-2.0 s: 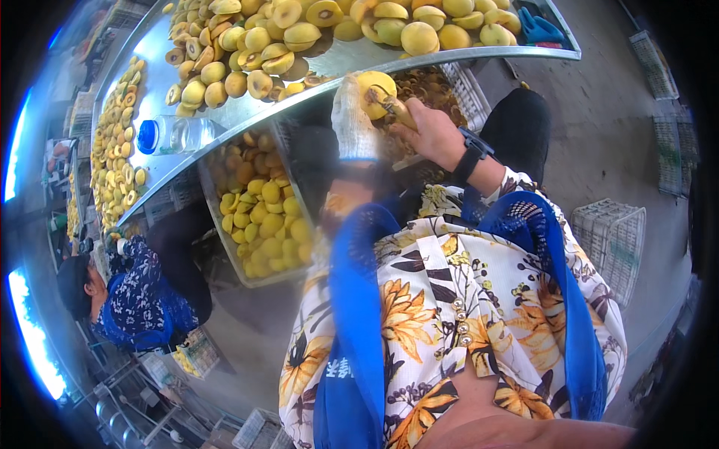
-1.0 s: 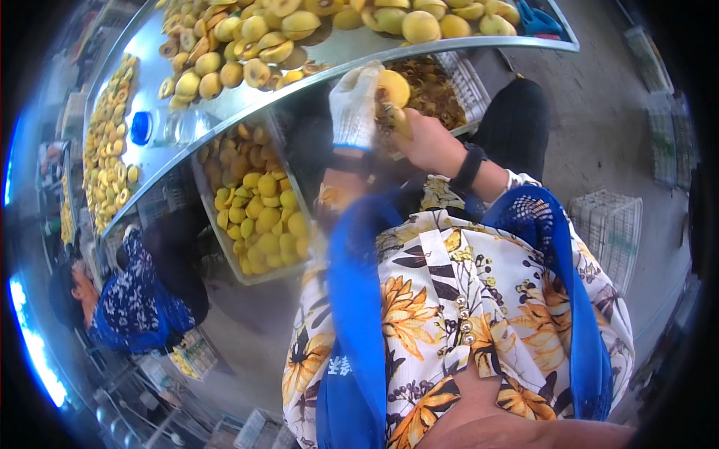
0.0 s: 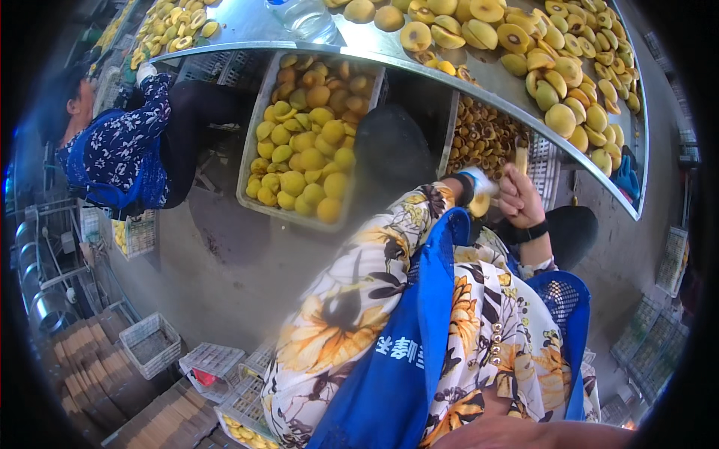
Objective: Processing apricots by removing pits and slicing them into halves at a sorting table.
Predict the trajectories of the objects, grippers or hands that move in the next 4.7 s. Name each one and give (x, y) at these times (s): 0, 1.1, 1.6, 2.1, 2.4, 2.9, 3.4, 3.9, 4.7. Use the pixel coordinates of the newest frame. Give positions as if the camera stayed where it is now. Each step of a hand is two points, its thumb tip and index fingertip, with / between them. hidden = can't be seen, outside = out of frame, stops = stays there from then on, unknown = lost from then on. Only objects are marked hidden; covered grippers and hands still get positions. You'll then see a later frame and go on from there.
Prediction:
wooden-handled pitting knife: (521, 157) (511, 190) (513, 197) (541, 162) (537, 151) (523, 165) (520, 166) (512, 173) (503, 168)
yellow apricot half: (416, 37) (416, 37) (416, 37) (495, 71) (509, 140) (503, 139) (516, 146) (511, 154) (501, 148)
left hand: (497, 183)/(488, 183) (319, 93)/(325, 81) (450, 53)/(430, 30) (517, 84)/(507, 52) (518, 123)/(522, 125) (516, 121)/(520, 124) (525, 132)/(523, 128) (526, 136)/(524, 137) (510, 114)/(512, 131)
right hand: (514, 166)/(507, 165) (495, 205)/(499, 206) (504, 206)/(507, 200) (524, 171)/(546, 142) (526, 167)/(542, 137) (518, 176)/(527, 175) (516, 181)/(524, 181) (507, 190)/(513, 186) (493, 188)/(494, 189)

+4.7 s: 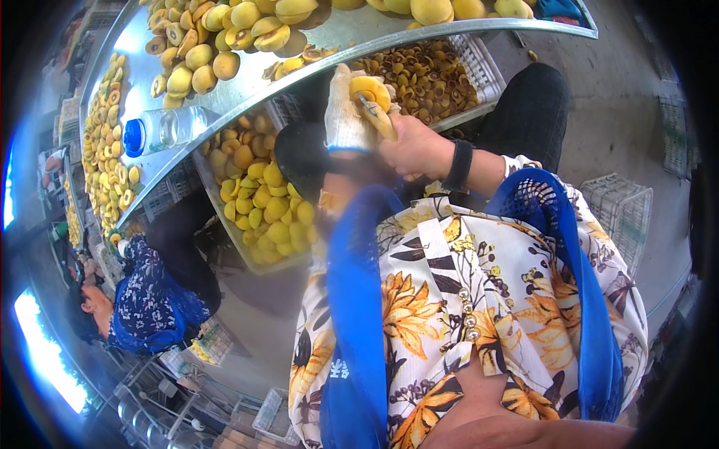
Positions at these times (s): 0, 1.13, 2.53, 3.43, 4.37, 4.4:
wooden-handled pitting knife: (376, 117) (374, 112) (379, 100) (411, 125) (421, 130) (421, 131)
yellow apricot half: (370, 95) (373, 90) (292, 125) hidden hidden hidden
left hand: (340, 64)/(362, 72) (345, 68)/(364, 69) (268, 120)/(287, 110) (241, 128)/(232, 121) (254, 121)/(248, 119) (260, 120)/(253, 118)
right hand: (380, 145)/(386, 143) (375, 132)/(371, 128) (375, 123)/(379, 121) (408, 145)/(414, 140) (414, 144)/(422, 133) (415, 145)/(423, 133)

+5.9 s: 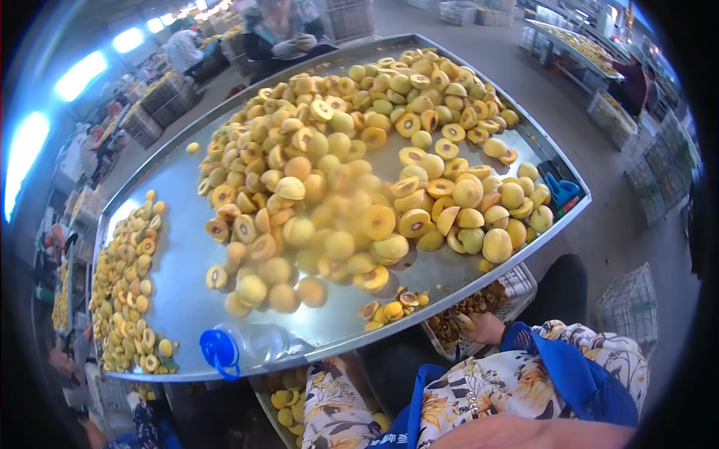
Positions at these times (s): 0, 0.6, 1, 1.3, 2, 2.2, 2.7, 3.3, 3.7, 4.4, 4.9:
wooden-handled pitting knife: (463, 321) (458, 320) (468, 321) (495, 294) (466, 310) (465, 318) (460, 335) (485, 319) (509, 303) (508, 309) (441, 236)
orange-yellow apricot half: (447, 219) (447, 219) (447, 219) (451, 219) (457, 317) (460, 317) (458, 324) (454, 323) hidden hidden hidden
left hand: (345, 328)/(337, 329) (336, 353)/(332, 356) (436, 218)/(414, 205) (439, 210)/(428, 197) (431, 307)/(438, 295) (436, 310)/(440, 294) (433, 305)/(442, 303) (453, 300)/(454, 303) (383, 334)/(372, 335) (327, 320)/(318, 318) (376, 367)/(369, 365)
right hand: (463, 330)/(471, 324) (466, 326)/(465, 316) (476, 329)/(473, 318) (494, 310)/(490, 290) (468, 321)/(472, 308) (467, 331)/(475, 318) (466, 344)/(466, 332) (488, 325)/(478, 329) (505, 313)/(499, 314) (505, 321)/(502, 313) (457, 242)/(449, 226)

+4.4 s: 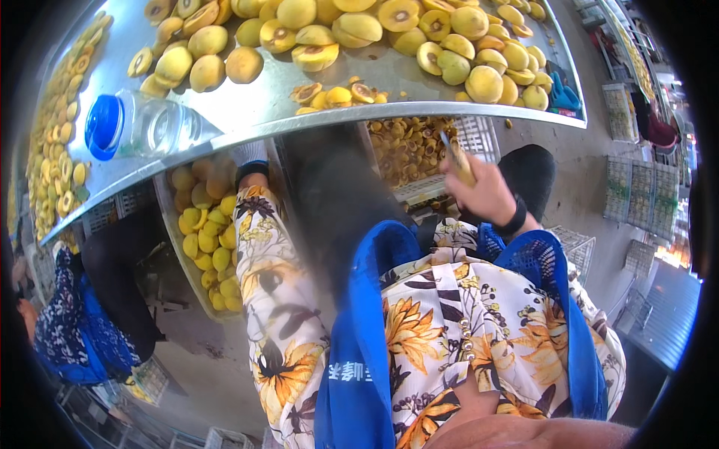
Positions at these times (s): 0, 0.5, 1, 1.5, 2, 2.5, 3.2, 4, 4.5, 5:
wooden-handled pitting knife: (458, 161) (405, 49) (422, 44) (398, 133) (391, 152) (392, 162) (420, 161) (455, 38) (461, 37) (383, 135)
pale yellow apricot half: (429, 58) (412, 61) (411, 80) (383, 111) (385, 127) (384, 139) (237, 176) hidden hidden hidden
yellow apricot half: hidden hidden hidden hidden hidden hidden hidden hidden (426, 74) (356, 122)
left hand: (252, 122)/(245, 120) (275, 172)/(268, 168) (382, 76)/(382, 58) (345, 87)/(372, 87) (348, 89)/(382, 101) (367, 102)/(380, 113) (227, 163)/(219, 163) (271, 145)/(264, 141) (345, 113)/(340, 93) (316, 103)/(343, 88)
right hand: (449, 173)/(449, 161) (423, 63)/(419, 43) (405, 77)/(412, 69) (393, 149)/(412, 142) (396, 166)/(408, 157) (387, 180)/(389, 178) (418, 182)/(414, 180) (450, 52)/(465, 36) (445, 61)/(433, 43) (383, 153)/(398, 138)

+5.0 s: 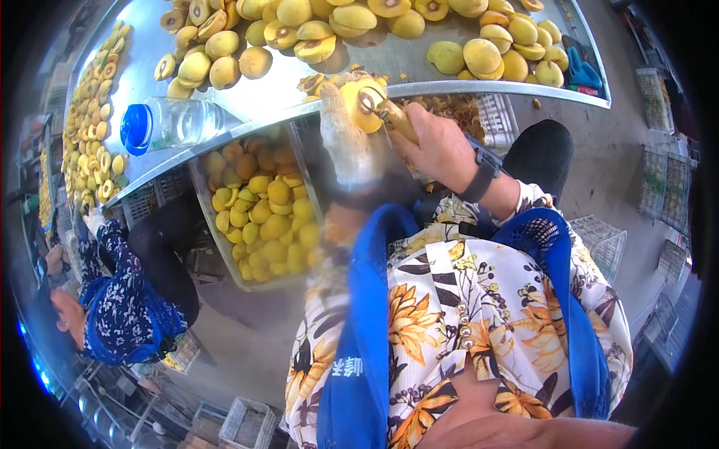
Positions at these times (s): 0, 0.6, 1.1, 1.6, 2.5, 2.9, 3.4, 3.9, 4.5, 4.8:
wooden-handled pitting knife: (392, 116) (395, 122) (394, 131) (386, 142) (396, 99) (414, 99) (408, 111) (454, 157) (424, 38) (431, 70)
yellow apricot half: (363, 104) (379, 100) (372, 99) (376, 111) (371, 115) (393, 114) (291, 153) hidden hidden hidden
greenish-yellow apricot half: (446, 57) (446, 57) (446, 57) (446, 57) (446, 57) (446, 57) (446, 57) (446, 57) (435, 55) (414, 113)
left hand: (322, 89)/(350, 73) (355, 85)/(362, 74) (359, 87)/(363, 74) (344, 78)/(372, 82) (338, 95)/(353, 88) (367, 106)/(369, 100) (274, 149)/(267, 143) (270, 139)/(261, 132) (307, 151)/(298, 142) (373, 103)/(387, 87)
right hand: (392, 133)/(408, 118) (405, 142)/(416, 132) (395, 147)/(403, 133) (387, 169)/(390, 166) (383, 114)/(390, 95) (393, 120)/(403, 109) (397, 123)/(406, 112) (459, 163)/(457, 146) (437, 65)/(440, 43) (432, 118)/(399, 85)

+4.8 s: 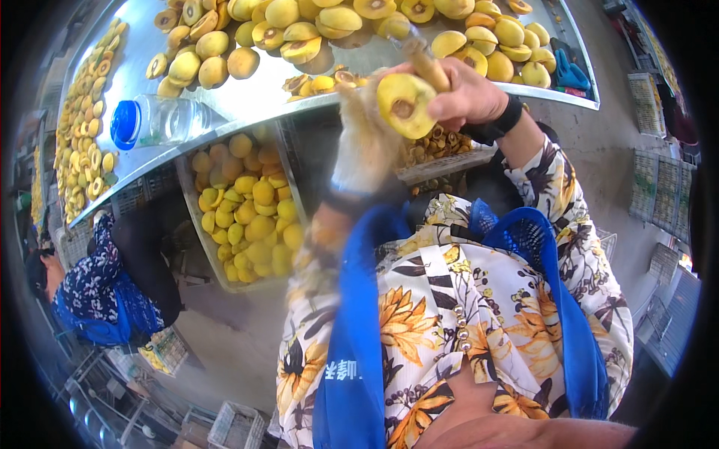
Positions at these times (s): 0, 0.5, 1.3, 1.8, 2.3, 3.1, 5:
wooden-handled pitting knife: (424, 62) (400, 129) (392, 134) (384, 141) (377, 144) (395, 132) (432, 167)
greenish-yellow apricot half: (406, 104) (364, 119) (383, 111) (379, 116) (370, 119) (392, 116) hidden
left hand: (363, 96)/(379, 82) (332, 104)/(348, 93) (347, 98)/(360, 90) (355, 91)/(366, 88) (344, 89)/(359, 93) (374, 95)/(391, 102) (230, 139)/(220, 145)
right hand: (424, 108)/(390, 78) (389, 144)/(410, 128) (390, 149)/(408, 139) (386, 154)/(401, 146) (378, 158)/(380, 153) (400, 147)/(396, 149) (428, 179)/(430, 165)

